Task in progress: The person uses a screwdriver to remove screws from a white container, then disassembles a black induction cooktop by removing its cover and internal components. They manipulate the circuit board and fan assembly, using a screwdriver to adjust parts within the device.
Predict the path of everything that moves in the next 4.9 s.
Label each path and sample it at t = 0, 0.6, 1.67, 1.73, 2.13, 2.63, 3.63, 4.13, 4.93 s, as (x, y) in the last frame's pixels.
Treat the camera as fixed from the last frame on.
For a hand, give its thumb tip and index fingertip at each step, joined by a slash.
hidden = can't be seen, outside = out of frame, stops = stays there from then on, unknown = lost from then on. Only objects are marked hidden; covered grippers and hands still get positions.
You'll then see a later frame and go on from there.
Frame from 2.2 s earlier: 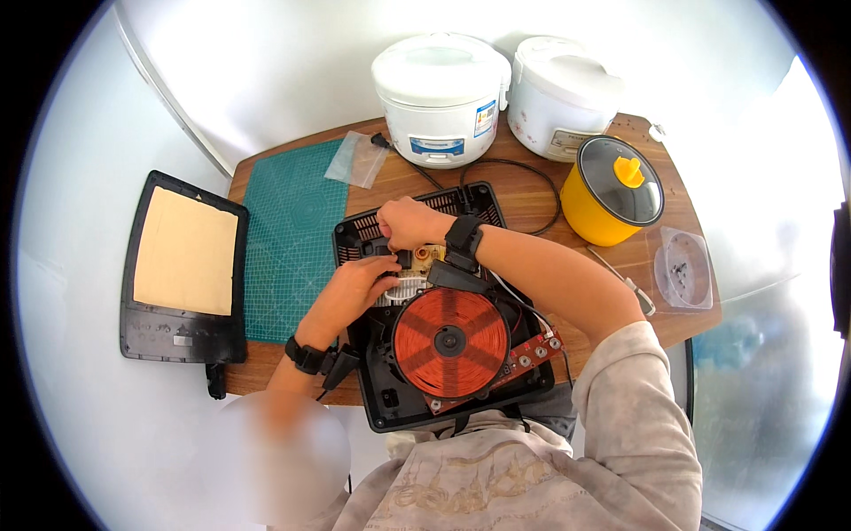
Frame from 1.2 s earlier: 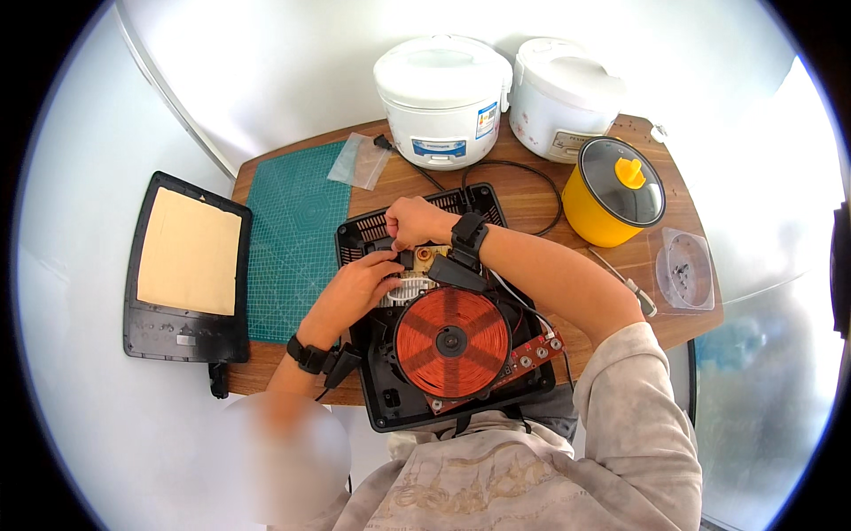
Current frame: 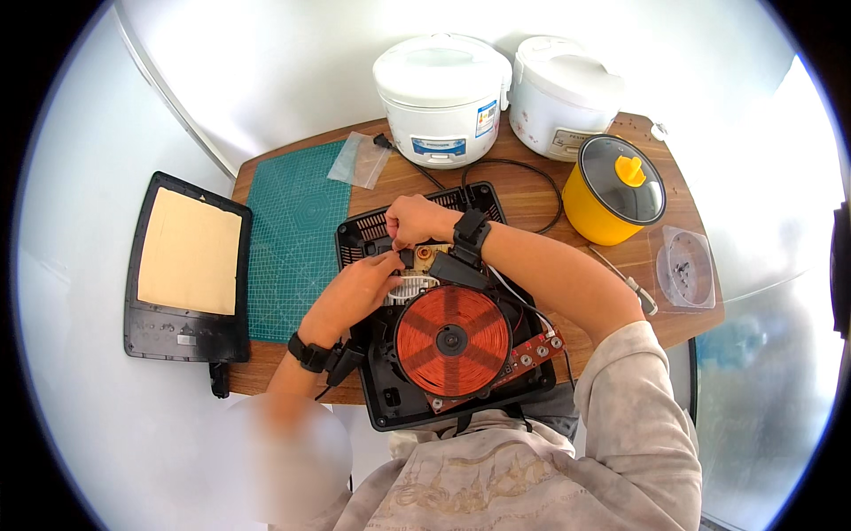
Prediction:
red-and-white flag-pattern screwdriver: hidden hidden (612, 284) (608, 282) (629, 281) (438, 199) (389, 203) (391, 203) (374, 221)
right hand: (396, 251)/(399, 241) (395, 244)/(399, 241) (626, 312)/(633, 287) (627, 312)/(634, 288) (638, 293)/(647, 279) (451, 199)/(451, 157) (382, 200)/(385, 173) (385, 199)/(385, 171) (362, 217)/(348, 196)

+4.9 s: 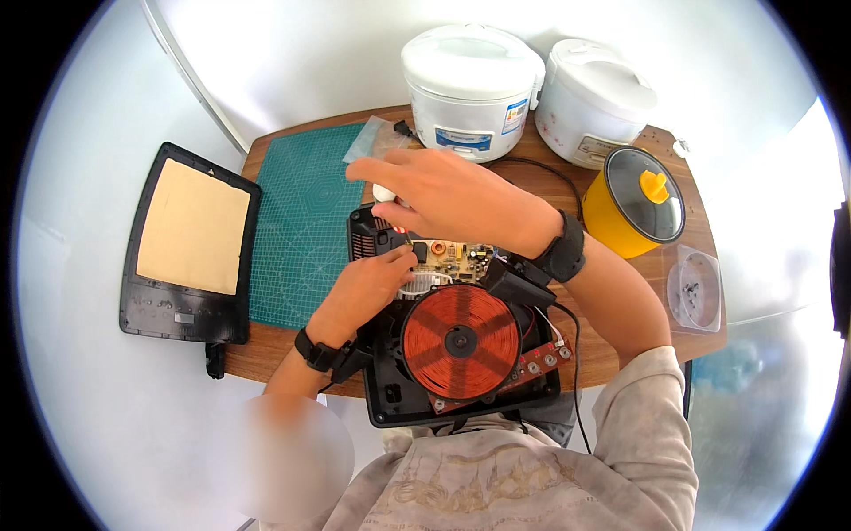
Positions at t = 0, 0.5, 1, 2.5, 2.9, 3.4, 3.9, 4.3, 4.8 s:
red-and-white flag-pattern screwdriver: (394, 212) hidden hidden hidden hidden (396, 225) (398, 226) (399, 227) (377, 222)
right hand: (381, 207)/(368, 183) (384, 211)/(362, 188) (370, 200)/(375, 174) (367, 218)/(378, 196) (351, 211)/(369, 187) (363, 214)/(396, 192) (378, 214)/(360, 188) (364, 207)/(406, 190) (365, 227)/(374, 198)

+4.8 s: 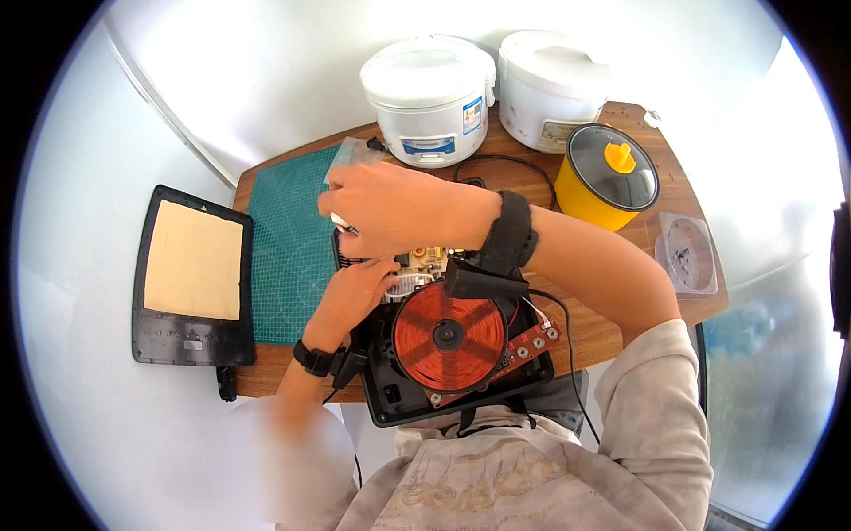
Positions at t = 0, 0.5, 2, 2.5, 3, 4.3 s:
red-and-white flag-pattern screwdriver: (352, 232) hidden (376, 225) (375, 227) (369, 224) (373, 235)
right hand: (342, 238)/(347, 211) (341, 221)/(351, 199) (345, 213)/(352, 194) (351, 206)/(375, 185) (350, 213)/(346, 189) (341, 227)/(358, 201)

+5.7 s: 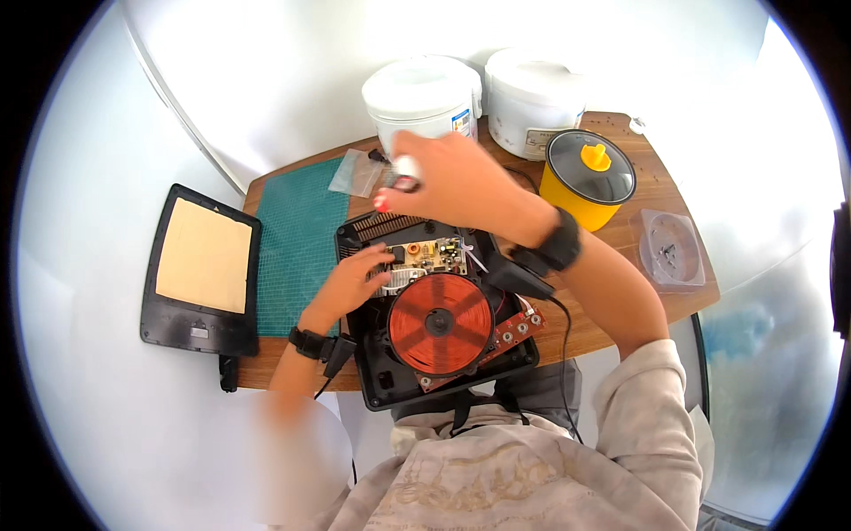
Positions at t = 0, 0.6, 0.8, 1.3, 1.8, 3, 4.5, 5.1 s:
red-and-white flag-pattern screwdriver: (394, 190) (589, 273) (583, 273) (558, 265) stops
round copper induction coil: (440, 323) (440, 323) (440, 323) (440, 323) (440, 323) (440, 323) (432, 301) (405, 175)
left hand: (389, 275)/(391, 259) (388, 289)/(385, 237) (388, 266)/(385, 231) (384, 259)/(390, 238) (377, 257)/(378, 238) (378, 296)/(388, 247) (389, 294)/(386, 243) (387, 296)/(371, 254)
right hand: (391, 194)/(405, 166) (602, 295)/(617, 282) (592, 299)/(606, 286) (587, 292)/(596, 279) (491, 276)/(479, 265) (469, 242)/(467, 238) (488, 326)/(467, 308) (448, 145)/(452, 140)

